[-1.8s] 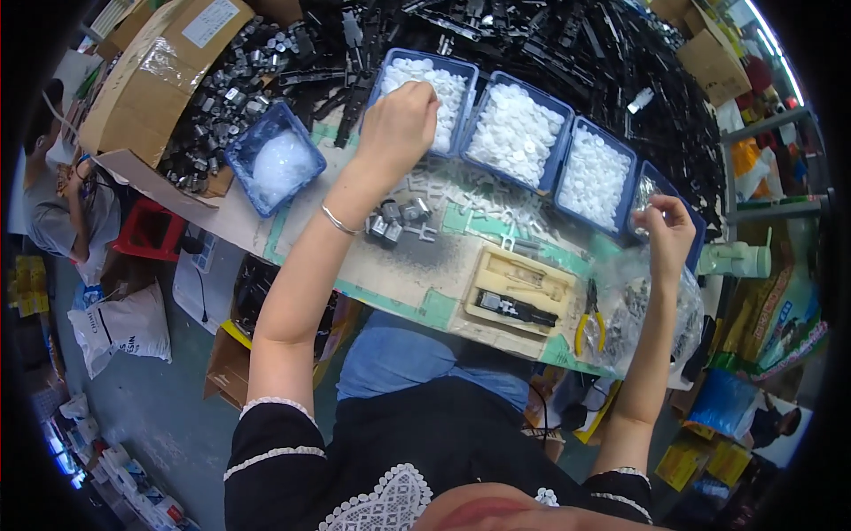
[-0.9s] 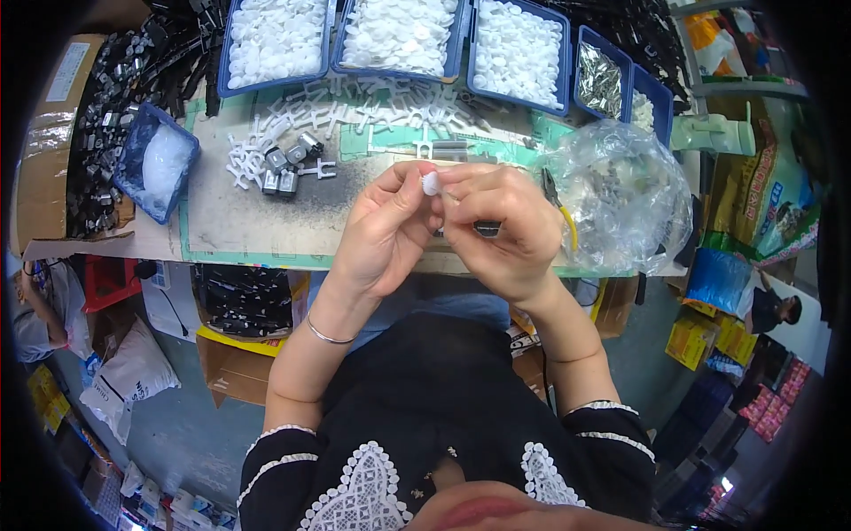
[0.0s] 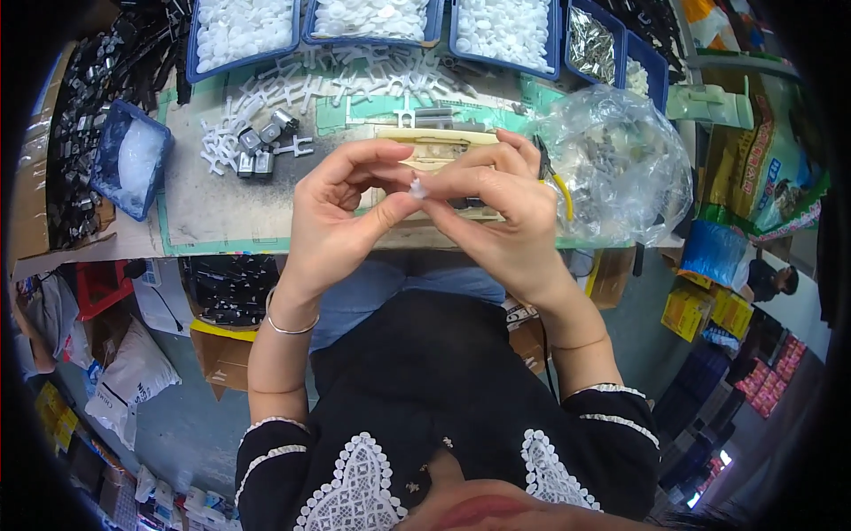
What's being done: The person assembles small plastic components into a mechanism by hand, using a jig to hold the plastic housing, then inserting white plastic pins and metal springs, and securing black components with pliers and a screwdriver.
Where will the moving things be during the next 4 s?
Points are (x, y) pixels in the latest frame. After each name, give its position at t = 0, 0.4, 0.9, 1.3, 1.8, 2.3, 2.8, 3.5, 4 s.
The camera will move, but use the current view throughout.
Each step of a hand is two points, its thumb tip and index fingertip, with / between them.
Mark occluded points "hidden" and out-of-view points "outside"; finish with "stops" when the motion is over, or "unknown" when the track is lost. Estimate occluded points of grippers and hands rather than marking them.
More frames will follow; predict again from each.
white plastic gear: (418, 189) (451, 196) (447, 198) (444, 198) (444, 199) (444, 199) (444, 199) hidden hidden
white plastic fork piece: (295, 147) (295, 147) (295, 147) (295, 147) hidden hidden hidden (267, 170) hidden
small gray plastic part: hidden hidden hidden hidden hidden (610, 137) (476, 142) (398, 156) (415, 139)
left hand: (415, 200)/(407, 150) (413, 219)/(413, 178) (424, 232)/(433, 208) (438, 237)/(448, 212) (346, 173)/(352, 137) (298, 149)/(299, 120) (300, 162)/(307, 149) (257, 183)/(253, 168) (146, 167)/(146, 158)
right hand: (437, 205)/(432, 184) (464, 212)/(469, 205) (470, 209)/(468, 203) (472, 205)/(461, 188) (599, 162)/(603, 150) (612, 148)/(610, 137) (472, 163)/(471, 130) (401, 179)/(396, 147) (418, 165)/(409, 129)

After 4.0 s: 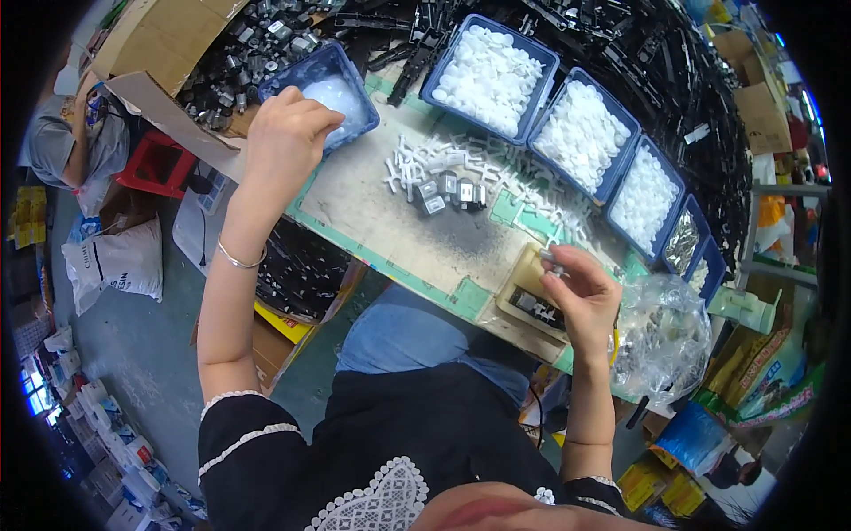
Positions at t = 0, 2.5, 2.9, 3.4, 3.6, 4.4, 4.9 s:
black plastic cover: hidden hidden (405, 32) (527, 340) (521, 368) (553, 314) (555, 314)
small gray plastic part: (552, 262) (573, 325) (573, 325) (573, 325) (573, 325) hidden hidden
left hand: (330, 126)/(335, 119) (482, 125)/(495, 95) (405, 57)/(389, 45) (512, 352)/(530, 313) (497, 379)/(513, 365) (525, 314)/(545, 302) (527, 315)/(544, 303)
right hand: (545, 281)/(554, 253) (597, 337)/(613, 325) (595, 329)/(602, 321) (544, 358)/(550, 326) (533, 388)/(537, 361) (673, 338)/(681, 333) (706, 365)/(711, 357)

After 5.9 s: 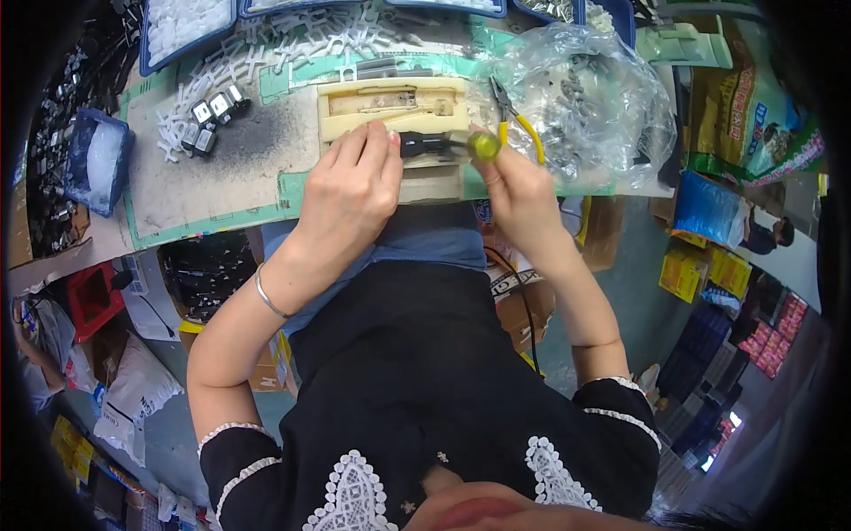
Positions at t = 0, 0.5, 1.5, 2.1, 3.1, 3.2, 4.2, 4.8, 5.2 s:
yellow-handled pliers: (509, 114) (509, 114) (509, 114) (509, 114) (433, 189) (431, 190) (517, 121) stops
small yellow-tipped hammer: (484, 159) (499, 133) (485, 81) (609, 102) (611, 81) stops
black plastic housing: (412, 147) (412, 147) (412, 147) (413, 150) (370, 164) (370, 164) hidden hidden hidden
black plastic cover: (412, 142) (396, 141) (398, 142) (415, 146) (367, 164) (367, 164) hidden hidden hidden
left hand: (382, 164)/(391, 136) (393, 209)/(399, 197) (386, 210)/(392, 205) (396, 162)/(396, 125) (375, 173)/(368, 136) (372, 174)/(367, 138) (214, 264)/(214, 251) (226, 286)/(218, 269) (225, 267)/(216, 252)
right hand: (484, 163)/(481, 142) (458, 136)/(455, 126) (474, 89)/(480, 56) (597, 107)/(599, 98) (429, 240)/(455, 235) (423, 234)/(449, 230) outside outside outside

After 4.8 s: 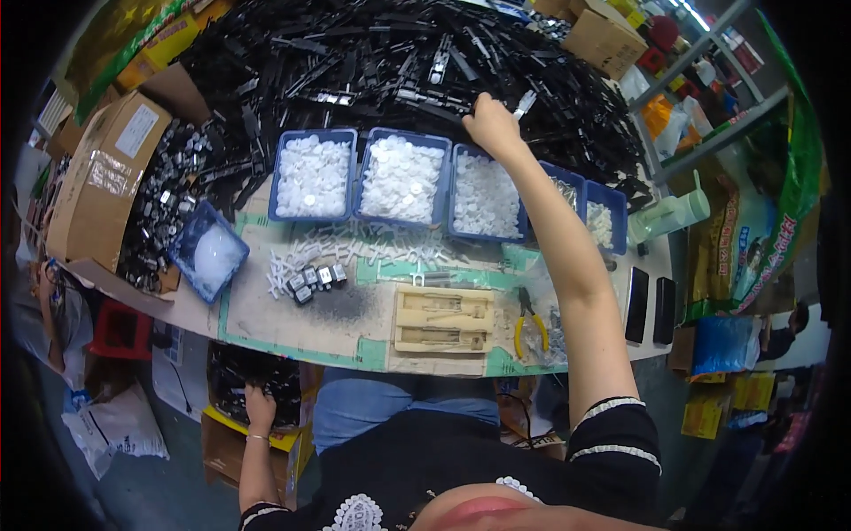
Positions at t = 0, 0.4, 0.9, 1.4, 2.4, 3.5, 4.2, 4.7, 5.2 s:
black plastic housing: (459, 112) (512, 120) (423, 332) (430, 332) (438, 337) stops
white plastic gear: hidden hidden hidden hidden hidden (457, 269) (444, 318) (432, 345) (426, 337)
small metal motor: hidden hidden hidden (355, 297) hidden hidden hidden (413, 332) (413, 332)
left hand: (264, 398)/(261, 382) (277, 383)/(274, 369) (341, 292)/(330, 267) (358, 302)/(362, 286) (438, 316)/(439, 302) (444, 272)/(452, 266) (433, 323)/(440, 319) (424, 364)/(429, 354) (414, 357)/(423, 343)
right hand: (468, 117)/(478, 107) (499, 98)/(511, 87) (441, 348)/(426, 337) (444, 348)/(444, 343) (537, 249)/(539, 244) (500, 268)/(502, 263) (453, 326)/(454, 319) (444, 352)/(447, 346) (438, 341)/(439, 331)

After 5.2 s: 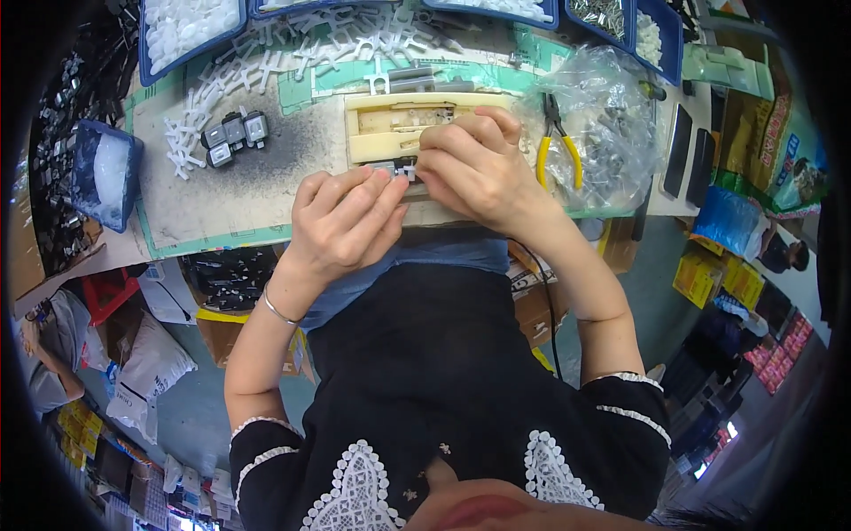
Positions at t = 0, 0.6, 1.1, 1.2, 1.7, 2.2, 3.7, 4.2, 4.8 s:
black plastic cover: hidden hidden hidden hidden (560, 87) (494, 61) stops
left hand: (393, 204)/(402, 183) (411, 189)/(403, 186) (408, 196)/(402, 183) (405, 196)/(401, 185) (362, 144)/(365, 126) (437, 34)/(436, 10) outside outside (433, 2)/outside
right hand: (426, 176)/(426, 162) (467, 137)/(481, 112) (543, 42)/(543, 26) (547, 43)/(545, 41) (540, 123)/(549, 131) (590, 33)/(597, 22) outside outside (467, 41)/(499, 39)

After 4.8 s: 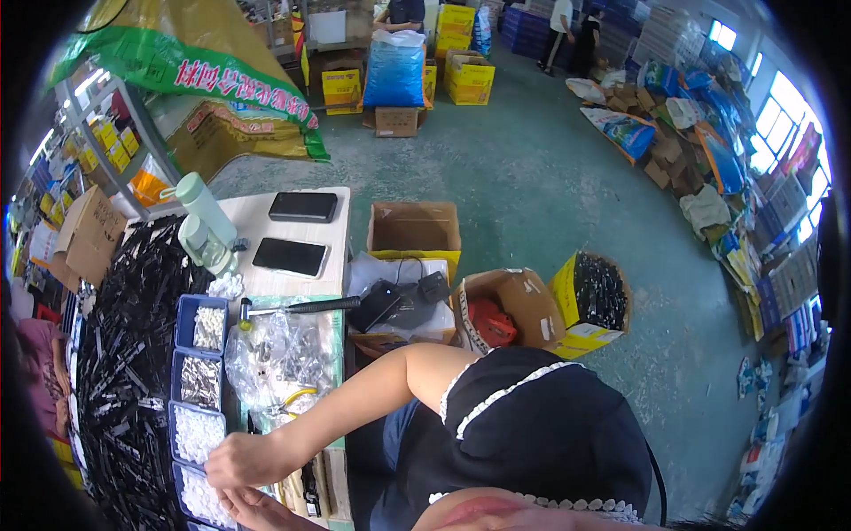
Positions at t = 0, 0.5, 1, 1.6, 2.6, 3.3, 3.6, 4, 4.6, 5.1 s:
white plastic gear: hidden hidden hidden hidden hidden hidden hidden hidden (261, 510) (283, 503)
thin metal pin: hidden hidden hidden hidden hidden (206, 408) (243, 469) (250, 484) (258, 508) (281, 499)
left hand: (229, 482)/(220, 474) (315, 501)/(295, 500) (346, 494)/(329, 494) (353, 478)/(327, 481) outside outside outside outside (262, 518)/(262, 514) (296, 504)/(281, 516)
right hand: (237, 490)/(232, 482) (319, 493)/(308, 495) (320, 478)/(315, 478) (320, 479)/(315, 480) (208, 382)/(207, 380) (197, 401)/(195, 399) (241, 460)/(239, 461) (250, 480)/(246, 479) (266, 508)/(262, 502) (284, 496)/(276, 489)

